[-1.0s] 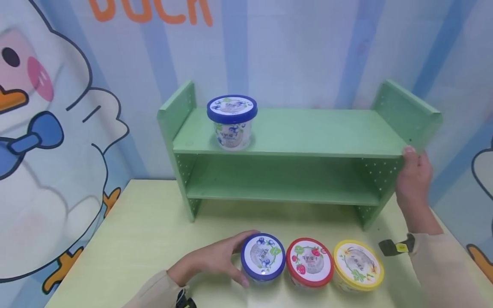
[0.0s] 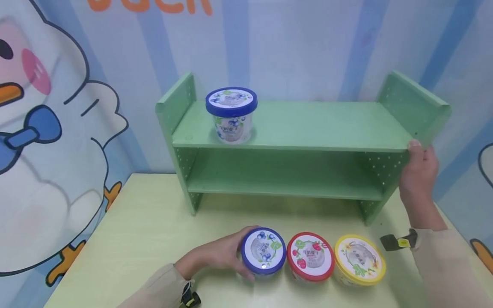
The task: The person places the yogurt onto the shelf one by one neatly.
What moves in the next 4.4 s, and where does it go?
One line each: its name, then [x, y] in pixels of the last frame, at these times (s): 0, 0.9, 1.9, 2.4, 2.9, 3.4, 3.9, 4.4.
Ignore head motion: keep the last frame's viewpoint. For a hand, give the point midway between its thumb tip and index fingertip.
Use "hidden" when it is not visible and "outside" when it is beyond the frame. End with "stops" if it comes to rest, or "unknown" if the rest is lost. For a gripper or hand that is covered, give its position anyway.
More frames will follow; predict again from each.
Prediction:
blue-lidded yogurt cup: [263, 253] [264, 255] [262, 251] [261, 250] [258, 247] [258, 245] [257, 244] [255, 236]
left hand: [256, 244] [257, 247] [256, 244] [254, 242] [252, 239] [252, 237] [251, 237] [249, 230]

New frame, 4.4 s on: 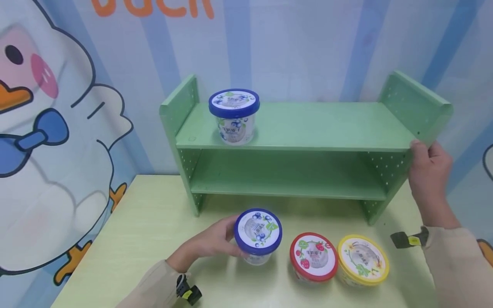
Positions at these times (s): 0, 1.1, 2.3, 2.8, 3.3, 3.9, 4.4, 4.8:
blue-lidded yogurt cup: [258, 236] [252, 222] [245, 202] [243, 195] [239, 187] [235, 178] [232, 174] [233, 172]
left hand: [252, 230] [247, 214] [239, 195] [237, 190] [233, 183] [228, 175] [226, 170] [226, 169]

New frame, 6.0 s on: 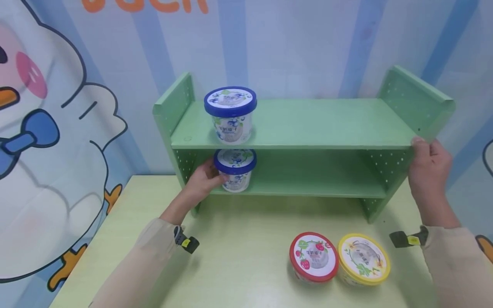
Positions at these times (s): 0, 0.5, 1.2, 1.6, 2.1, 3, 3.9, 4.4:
left hand: [228, 164] [228, 163] [229, 164] [228, 165] [224, 163] [213, 170] [210, 179] [209, 185]

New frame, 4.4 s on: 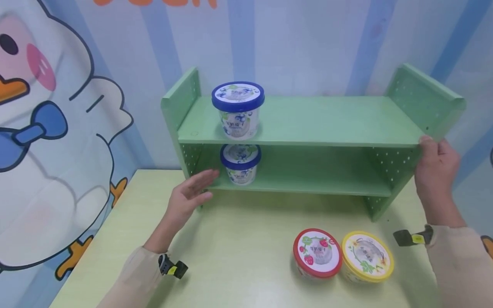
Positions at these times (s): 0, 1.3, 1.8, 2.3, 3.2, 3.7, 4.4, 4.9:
left hand: [215, 180] [251, 210] [263, 216] [271, 222] [286, 230] [293, 235] [298, 238] [304, 243]

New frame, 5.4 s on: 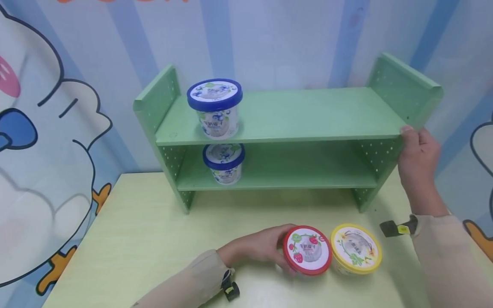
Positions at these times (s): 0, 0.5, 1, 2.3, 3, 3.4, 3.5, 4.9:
red-lidded yogurt cup: [307, 252] [305, 251] [305, 247] [306, 224] [307, 209] [308, 203] [309, 202] [319, 184]
left hand: [296, 244] [294, 243] [293, 238] [295, 217] [296, 204] [297, 198] [297, 198] [308, 182]

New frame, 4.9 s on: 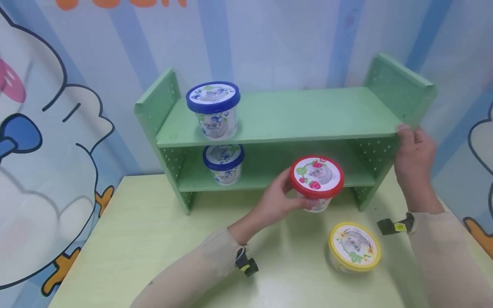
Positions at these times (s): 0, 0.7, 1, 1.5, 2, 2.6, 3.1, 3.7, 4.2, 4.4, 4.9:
red-lidded yogurt cup: [317, 183] [323, 177] [325, 174] [326, 167] [330, 166] [332, 162] [333, 161] [336, 161] [338, 159] [339, 160] [343, 160]
left hand: [306, 181] [310, 174] [313, 171] [314, 165] [317, 161] [320, 159] [322, 158] [325, 157] [327, 156] [328, 157] [332, 157]

